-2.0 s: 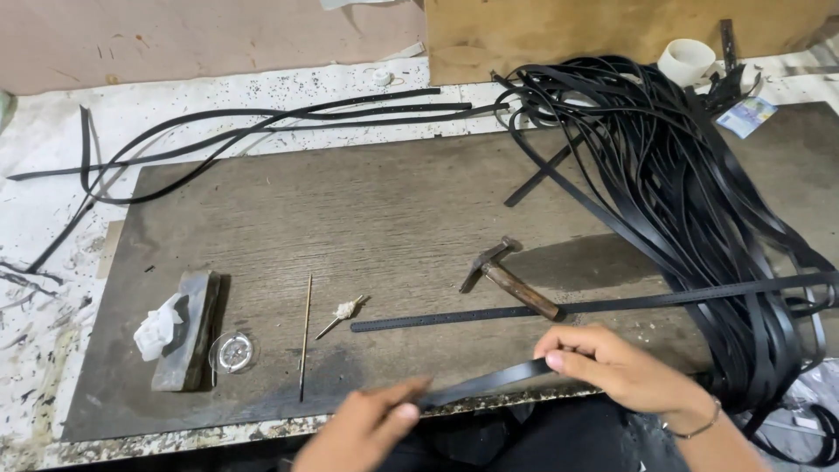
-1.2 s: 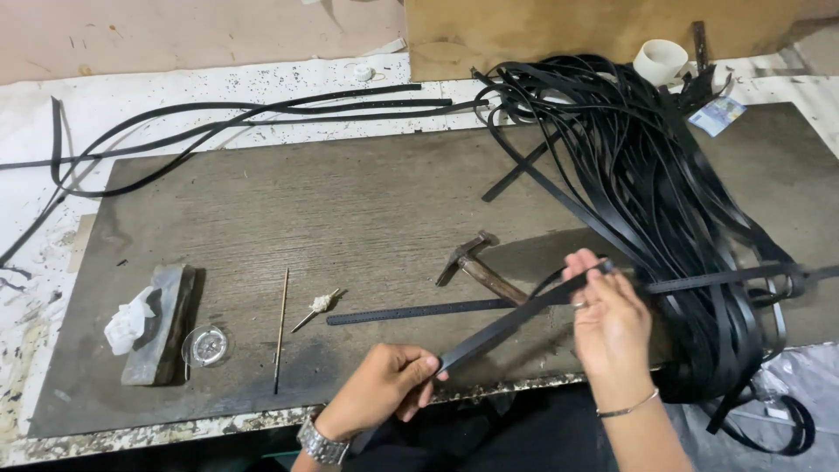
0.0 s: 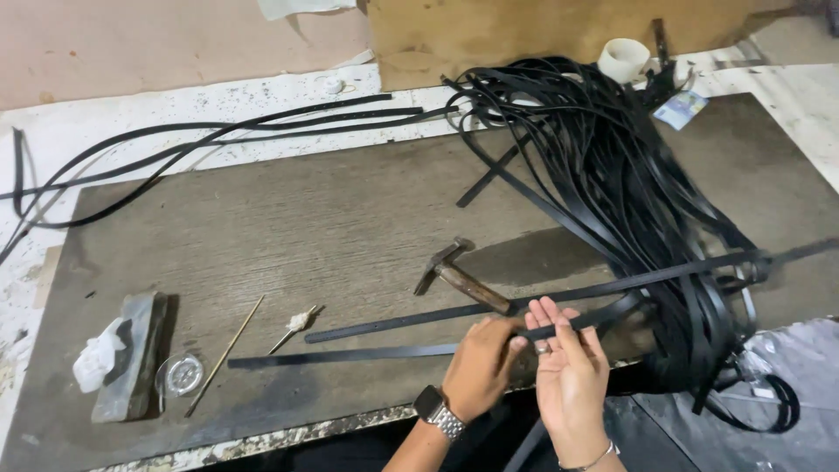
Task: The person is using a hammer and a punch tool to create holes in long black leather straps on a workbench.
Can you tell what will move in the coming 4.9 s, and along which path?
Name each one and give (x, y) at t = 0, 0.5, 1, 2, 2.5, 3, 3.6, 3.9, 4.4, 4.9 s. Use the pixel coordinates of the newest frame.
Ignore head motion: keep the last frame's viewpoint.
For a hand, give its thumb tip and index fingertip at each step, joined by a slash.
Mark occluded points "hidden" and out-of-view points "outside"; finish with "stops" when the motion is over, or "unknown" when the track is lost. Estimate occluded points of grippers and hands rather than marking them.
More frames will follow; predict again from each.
plain black leather strap: (551, 329) (608, 323) (599, 320) (602, 319) (601, 322) (598, 322) (598, 323) (599, 321) (596, 326) (596, 329)
bundle of black leather straps: (616, 190) (616, 190) (616, 190) (616, 190) (616, 190) (614, 191) (605, 210) (617, 207) (612, 210) (609, 204)
left hand: (524, 339)/(527, 328) (494, 351)/(494, 342) (490, 338)/(505, 317) (504, 342)/(507, 323) stops
right hand: (562, 320)/(563, 312) outside outside/(835, 302) (764, 232)/(753, 232) (734, 344)/(730, 332) (702, 370)/(683, 367) (670, 365)/(641, 369) (704, 351)/(642, 365) (717, 351)/(658, 348) (729, 366)/(737, 402)

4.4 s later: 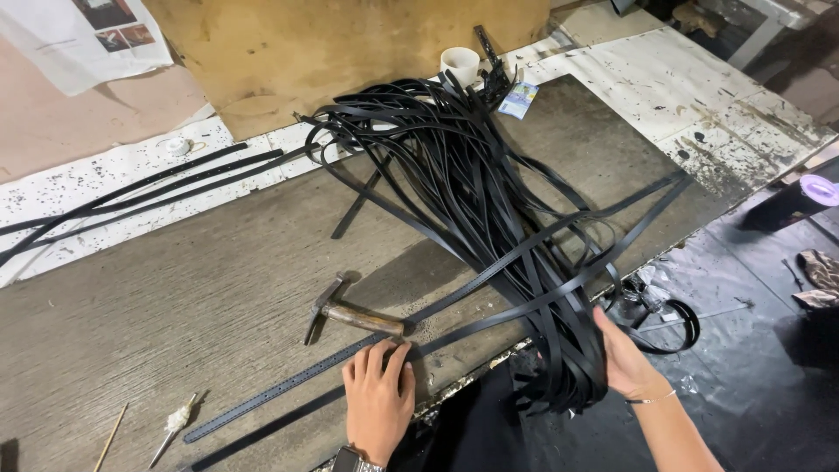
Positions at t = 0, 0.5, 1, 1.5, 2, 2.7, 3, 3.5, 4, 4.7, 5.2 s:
plain black leather strap: (485, 323) (486, 326) (488, 327) (482, 307) (488, 303) (468, 267) (485, 281) (477, 271) (474, 274) (471, 285) (470, 295)
black leather strap with punched holes: (468, 288) (468, 288) (468, 288) (468, 288) (468, 288) (454, 260) (456, 266) (456, 266) (456, 266) (456, 266) (465, 289)
left hand: (407, 367)/(405, 346) (407, 367)/(405, 347) (403, 362)/(403, 357) (409, 363)/(403, 350) (407, 368)/(403, 348) (400, 363)/(404, 342) (397, 367)/(403, 343) (394, 367)/(402, 342) (397, 363)/(403, 344) (389, 380)/(390, 348) (366, 374)/(371, 355)
right hand: (596, 309)/(553, 321) (610, 319)/(626, 348) (612, 293)/(636, 280) (562, 278)/(571, 258) (567, 269)/(562, 253) (511, 182)/(514, 176) (580, 229)/(550, 226) (546, 220)/(546, 202) (573, 280)/(578, 250) (552, 244)/(547, 227) (486, 295)/(482, 266)

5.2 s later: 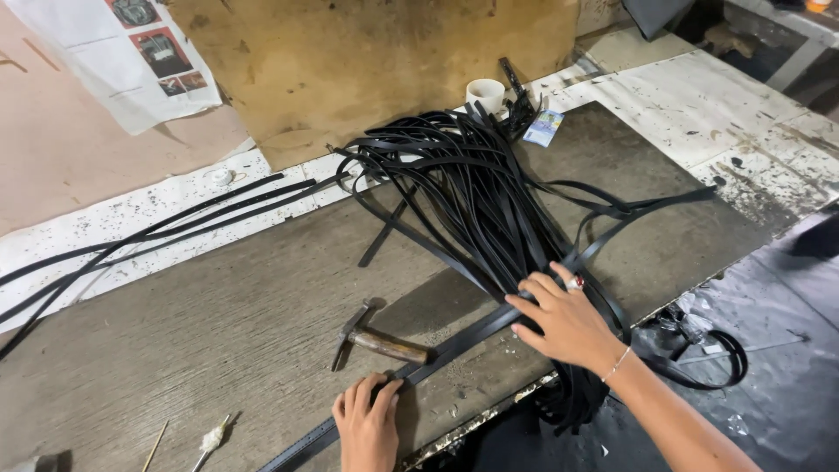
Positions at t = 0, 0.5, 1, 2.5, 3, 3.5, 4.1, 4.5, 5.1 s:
plain black leather strap: (496, 325) (501, 340) (483, 352) (463, 370) (470, 363) (471, 366) (489, 360) (487, 369) (484, 372)
black leather strap with punched holes: (490, 319) (495, 331) (477, 341) (464, 355) (470, 349) (471, 354) (490, 350) (489, 360) (486, 366)
left hand: (391, 402)/(397, 383) (399, 394)/(396, 390) (397, 402)/(395, 386) (348, 454)/(329, 417) (350, 452)/(331, 414) (332, 457)/(325, 416) (313, 454)/(317, 432) (309, 455)/(319, 432) outside/(319, 438)
right hand: (512, 326)/(508, 297) (509, 341)/(504, 310) (488, 360)/(482, 339) unknown

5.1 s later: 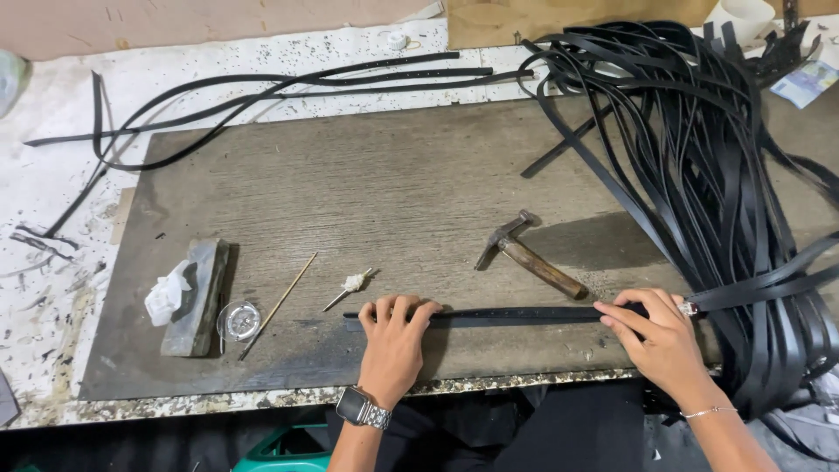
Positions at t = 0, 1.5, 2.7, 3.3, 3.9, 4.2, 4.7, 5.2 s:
left hand: (400, 328)/(435, 310) (433, 328)/(447, 317) (458, 365)/(455, 324) stops
right hand: (609, 320)/(597, 307) (612, 321)/(600, 311) (605, 320)/(595, 308) (610, 319)/(605, 306) (609, 319)/(603, 305) (608, 318)/(603, 306) (595, 321)/(593, 309) (486, 331)/(478, 324)

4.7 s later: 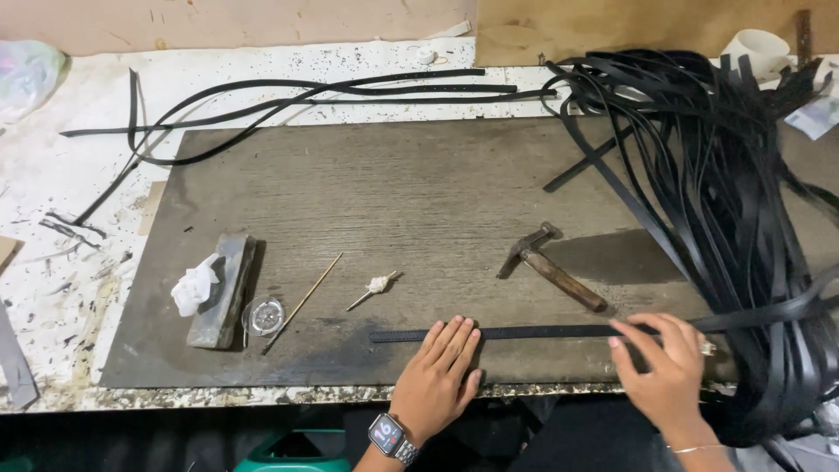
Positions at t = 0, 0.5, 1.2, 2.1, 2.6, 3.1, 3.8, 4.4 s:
left hand: (483, 373)/(480, 330) (479, 371)/(479, 330) (428, 339)/(429, 325) (434, 335)/(433, 323) (432, 337)/(431, 324) (433, 340)/(432, 327) (347, 326)/(350, 299) (447, 356)/(440, 319)
right hand: (617, 336)/(615, 324) (509, 341)/(501, 334) (512, 342)/(503, 335) (510, 338)/(504, 333) stops

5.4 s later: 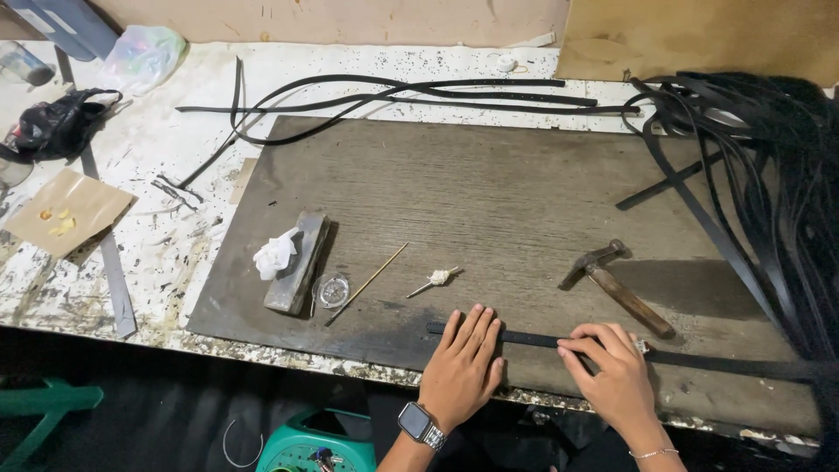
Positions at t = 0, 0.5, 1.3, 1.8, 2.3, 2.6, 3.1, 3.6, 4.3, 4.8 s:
thin brass-colored marking stick: (367, 283) (367, 283) (367, 283) (367, 283) (384, 269) (395, 261) (472, 341) (494, 324) (503, 351) (501, 350)
left hand: (505, 360)/(501, 320) (499, 355)/(495, 314) (449, 271)/(445, 262) (436, 290)/(442, 279) (379, 274)/(376, 278) (388, 272)/(393, 273) (462, 337)/(473, 326) (482, 316)/(482, 315) (496, 341)/(497, 326) (492, 339)/(495, 330)

